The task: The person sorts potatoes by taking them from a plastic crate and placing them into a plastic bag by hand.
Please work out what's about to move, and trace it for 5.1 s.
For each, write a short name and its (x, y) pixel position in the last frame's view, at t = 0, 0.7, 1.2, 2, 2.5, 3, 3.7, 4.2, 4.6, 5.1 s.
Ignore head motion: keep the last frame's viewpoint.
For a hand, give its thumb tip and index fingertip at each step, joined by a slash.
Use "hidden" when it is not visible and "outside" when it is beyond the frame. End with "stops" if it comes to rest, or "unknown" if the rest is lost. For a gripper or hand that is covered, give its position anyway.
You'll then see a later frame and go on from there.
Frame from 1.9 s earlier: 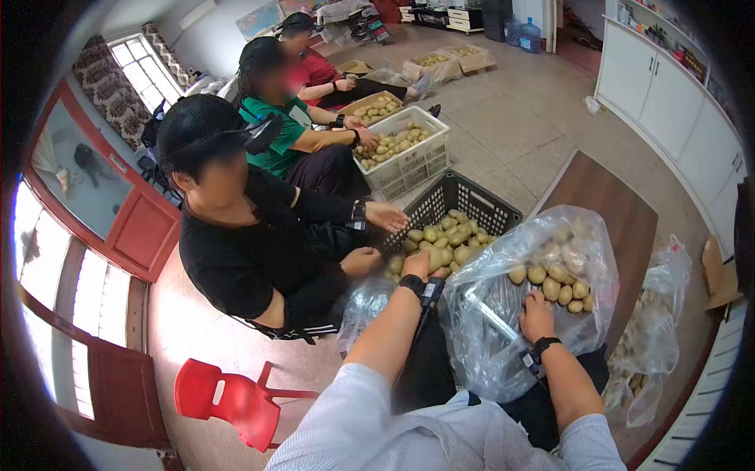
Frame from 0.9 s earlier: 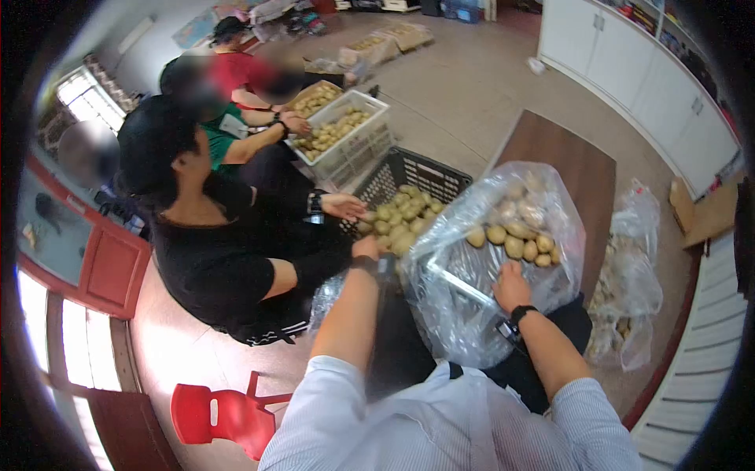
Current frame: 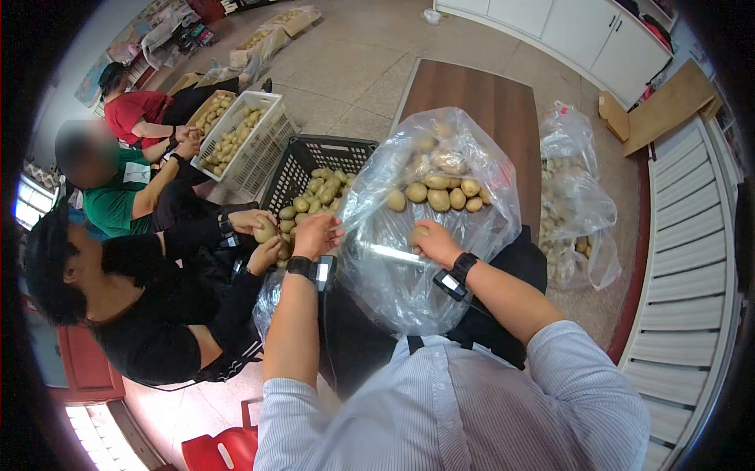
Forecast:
large clear plastic bag of potatoes: (427, 215) (428, 216) (423, 214) (440, 205) (438, 212) (435, 212) (437, 224) (428, 224) (429, 225) (435, 216)
yellow potato: (419, 234) (353, 227) hidden hidden hidden hidden hidden hidden hidden hidden
left hand: (328, 215)/(330, 216) (348, 210)/(357, 219) (296, 223)/(300, 227) (373, 215)/(358, 210) (370, 209)/(360, 208) (359, 214)/(349, 212) (368, 212)/(360, 210) (390, 243)/(388, 237) (385, 223)/(378, 208) (362, 182)/(366, 186)
right hand: (412, 238)/(414, 228) (374, 229)/(372, 224) (470, 185)/(470, 189) (465, 143)/(477, 135) (431, 279)/(424, 266) (420, 255)/(411, 248) (413, 278)/(405, 269) (426, 251)/(418, 238) (461, 189)/(467, 180) (478, 134)/(484, 125)

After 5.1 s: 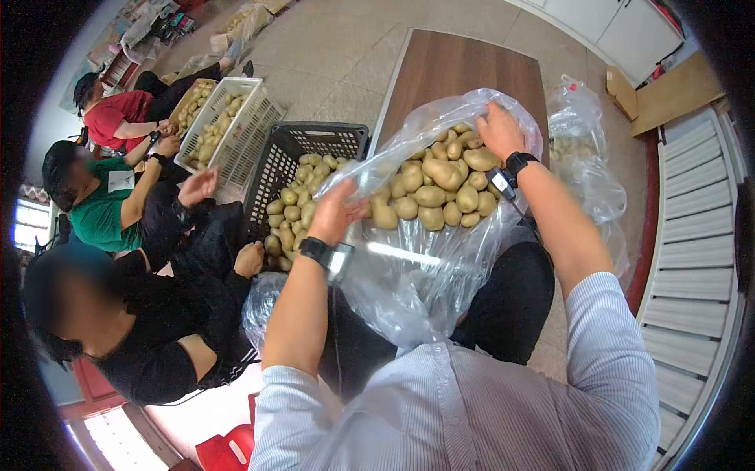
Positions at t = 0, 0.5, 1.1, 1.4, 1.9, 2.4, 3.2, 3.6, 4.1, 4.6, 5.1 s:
yellow potato: (383, 215) (383, 215) (380, 225) (371, 227) (374, 225) (374, 226) (373, 233) (302, 217) hidden hidden hidden
left hand: (347, 181)/(353, 182) (348, 188)/(364, 197) (368, 226)/(376, 229) (375, 240)/(381, 243) (382, 239)/(387, 241) (382, 239)/(387, 239) (359, 225)/(371, 224) (284, 213)/(299, 207) (279, 227)/(278, 226) (296, 232)/(281, 241) (283, 221)/(290, 218)
right hand: (480, 118)/(488, 108) (471, 150)/(485, 133) (462, 213)/(465, 198) (462, 211)/(460, 194) (464, 212)/(463, 193) (455, 212)/(464, 192) (413, 253)/(415, 242) (419, 257)/(424, 247) (421, 259)/(423, 249) (446, 226)/(451, 205) (456, 224)/(465, 204)

